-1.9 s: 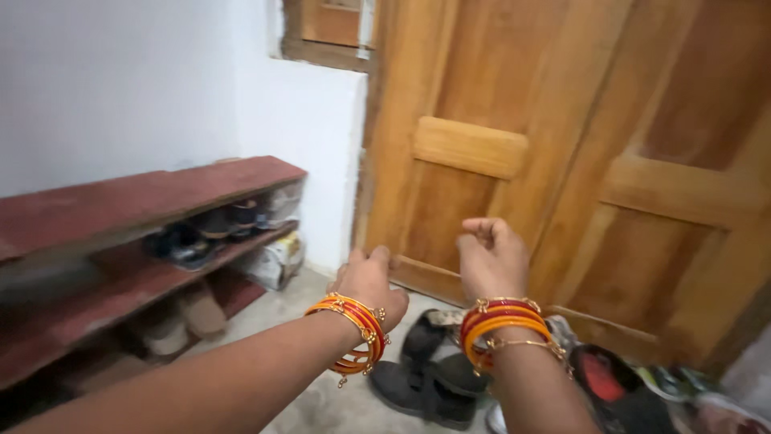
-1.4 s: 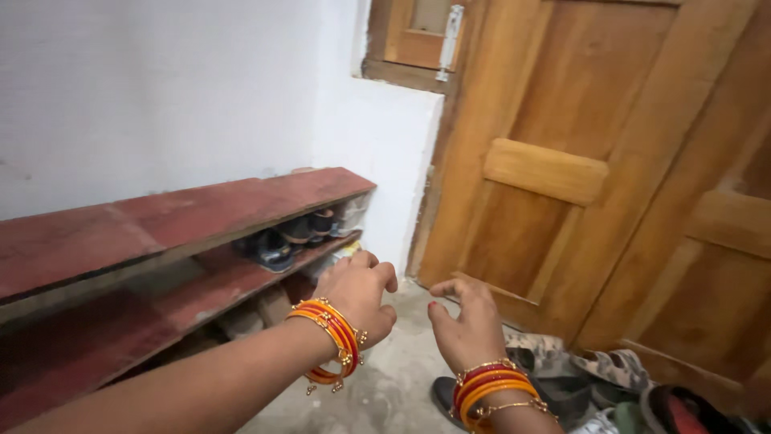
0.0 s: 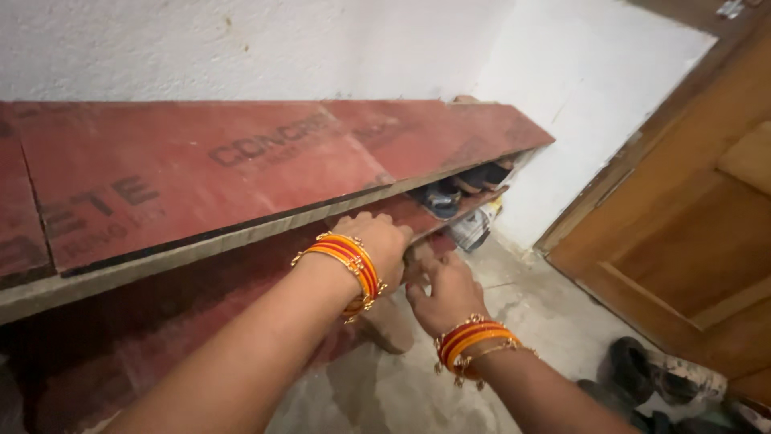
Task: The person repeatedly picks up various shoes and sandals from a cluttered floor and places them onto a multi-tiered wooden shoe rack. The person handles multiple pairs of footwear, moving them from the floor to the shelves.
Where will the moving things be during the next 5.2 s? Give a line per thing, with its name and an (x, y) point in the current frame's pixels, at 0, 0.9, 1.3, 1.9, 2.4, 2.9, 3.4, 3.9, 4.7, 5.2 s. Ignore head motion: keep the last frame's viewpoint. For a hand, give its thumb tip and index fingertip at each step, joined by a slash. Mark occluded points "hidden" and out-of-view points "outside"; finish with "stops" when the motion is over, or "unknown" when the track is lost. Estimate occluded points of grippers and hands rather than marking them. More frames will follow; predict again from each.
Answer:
brown flip-flop: (387, 324) (387, 324) (387, 324) (387, 324) (387, 324) (387, 324) (372, 299) (383, 297) (367, 309) (398, 279)
left hand: (396, 270)/(398, 243) (392, 284)/(398, 250) (427, 294)/(433, 250) (453, 292)/(448, 269) (401, 336)/(393, 323) (373, 377)/(366, 371) (349, 378)/(343, 367) (340, 356)/(333, 339) (294, 388)/(278, 365) (294, 395)/(276, 371)
right hand: (410, 290)/(410, 278) (429, 290)/(433, 276) (488, 279)/(490, 269) (471, 283)/(474, 273) (428, 302)/(428, 291) (402, 334)/(405, 308) (399, 340)/(406, 305) (395, 327)/(408, 304) (402, 324)/(400, 300) (403, 295)/(417, 274)

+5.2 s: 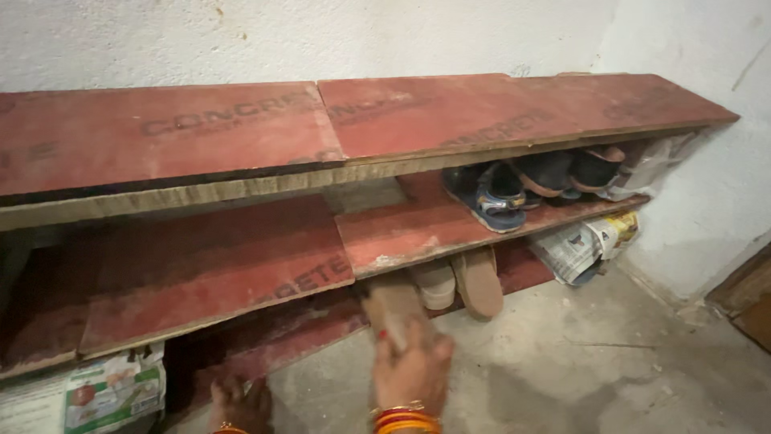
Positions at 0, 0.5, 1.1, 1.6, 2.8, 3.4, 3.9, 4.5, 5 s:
brown flip-flop: (396, 313) (318, 350) (396, 315) (388, 331) (369, 330) (351, 329) (364, 339) (416, 392) outside
brown flip-flop: (479, 281) (479, 281) (479, 281) (479, 281) (479, 281) (461, 289) (450, 301) (477, 336) (576, 401)
left hand: (268, 428)/(264, 392) (249, 404)/(246, 385) (283, 428)/(280, 402) (410, 406)/(400, 367) (398, 375)/(403, 366) (384, 362)/(397, 351) (385, 354)/(393, 339) (427, 391)/(436, 379) outside/(544, 399)
right hand: (384, 339)/(416, 313) (331, 400)/(336, 354) (386, 348)/(412, 318) (438, 346)/(424, 358) (421, 357)/(434, 341) (468, 311)/(462, 317) (446, 330)/(444, 326) (495, 384)/(491, 389) outside

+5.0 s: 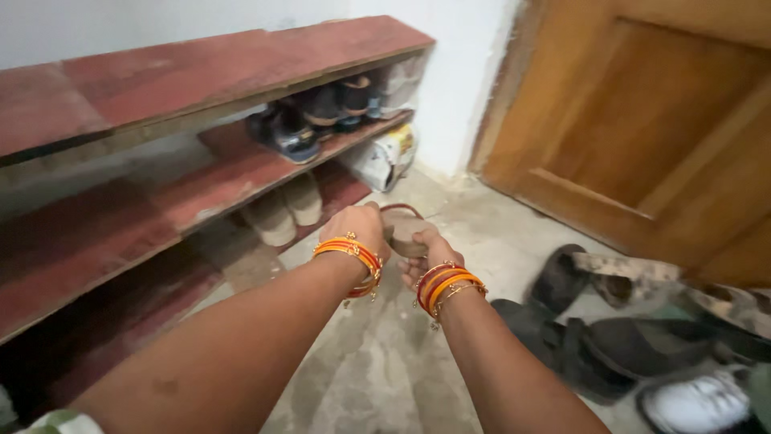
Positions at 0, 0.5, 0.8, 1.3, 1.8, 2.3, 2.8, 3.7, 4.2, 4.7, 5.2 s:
brown flip-flop: (370, 240) (448, 243) (495, 245) stops
brown flip-flop: (404, 229) (480, 205) stops
left hand: (381, 240)/(372, 224) (486, 237)/(430, 225) (436, 245)/(412, 235) (390, 244)/(379, 239) (355, 263)/(349, 250) (325, 277)/(321, 266) (305, 290)/(302, 272) (257, 311)/(246, 305) (251, 326)/(244, 320) (298, 291)/(300, 249) (307, 284)/(314, 241)
right hand: (419, 233)/(417, 244) (487, 209)/(502, 202) (456, 230)/(456, 223) (428, 230)/(427, 228) (398, 234)/(398, 230) (373, 249)/(372, 245) (349, 268)/(352, 262) (313, 312)/(308, 302) (299, 301)/(298, 283) (325, 270)/(323, 252) (334, 272)/(321, 218)

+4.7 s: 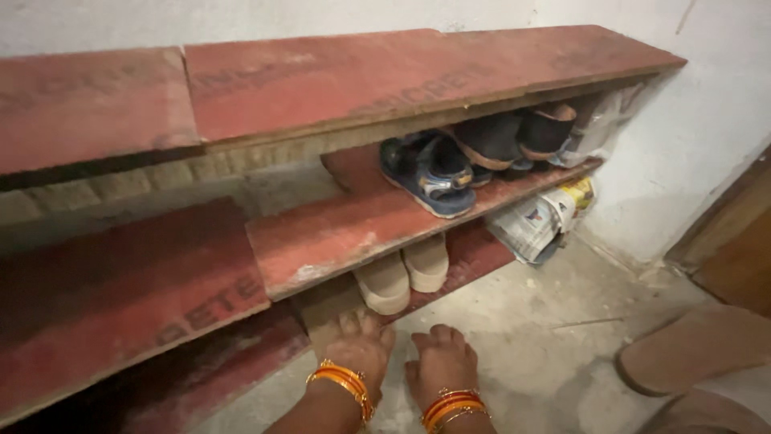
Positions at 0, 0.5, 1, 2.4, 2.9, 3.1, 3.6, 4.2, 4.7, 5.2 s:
cream slide sandal: (383, 282) (383, 282) (394, 268) (409, 295) (398, 289) (393, 290) (387, 276) (391, 275) (394, 267) (390, 272)
cream slide sandal: (425, 263) (425, 263) (434, 254) (460, 260) (446, 261) (445, 261) (441, 253) (445, 255) (454, 260) (460, 275)
left hand: (368, 394)/(383, 328) (381, 375)/(403, 311) (406, 331)/(411, 297) (345, 387)/(361, 362) (382, 394)/(412, 369) (389, 386)/(408, 362) (410, 365)/(412, 301) (415, 347)/(421, 289) (404, 347)/(425, 290) (403, 349)/(411, 324)
right hand: (411, 369)/(413, 338) (422, 373)/(419, 286) (426, 299)/(428, 283) (437, 379)/(443, 275) (417, 364)/(443, 277) (418, 368)/(439, 278) (425, 359)/(428, 270) (427, 292)/(447, 286) (437, 304)/(460, 297) (427, 346)/(458, 321)

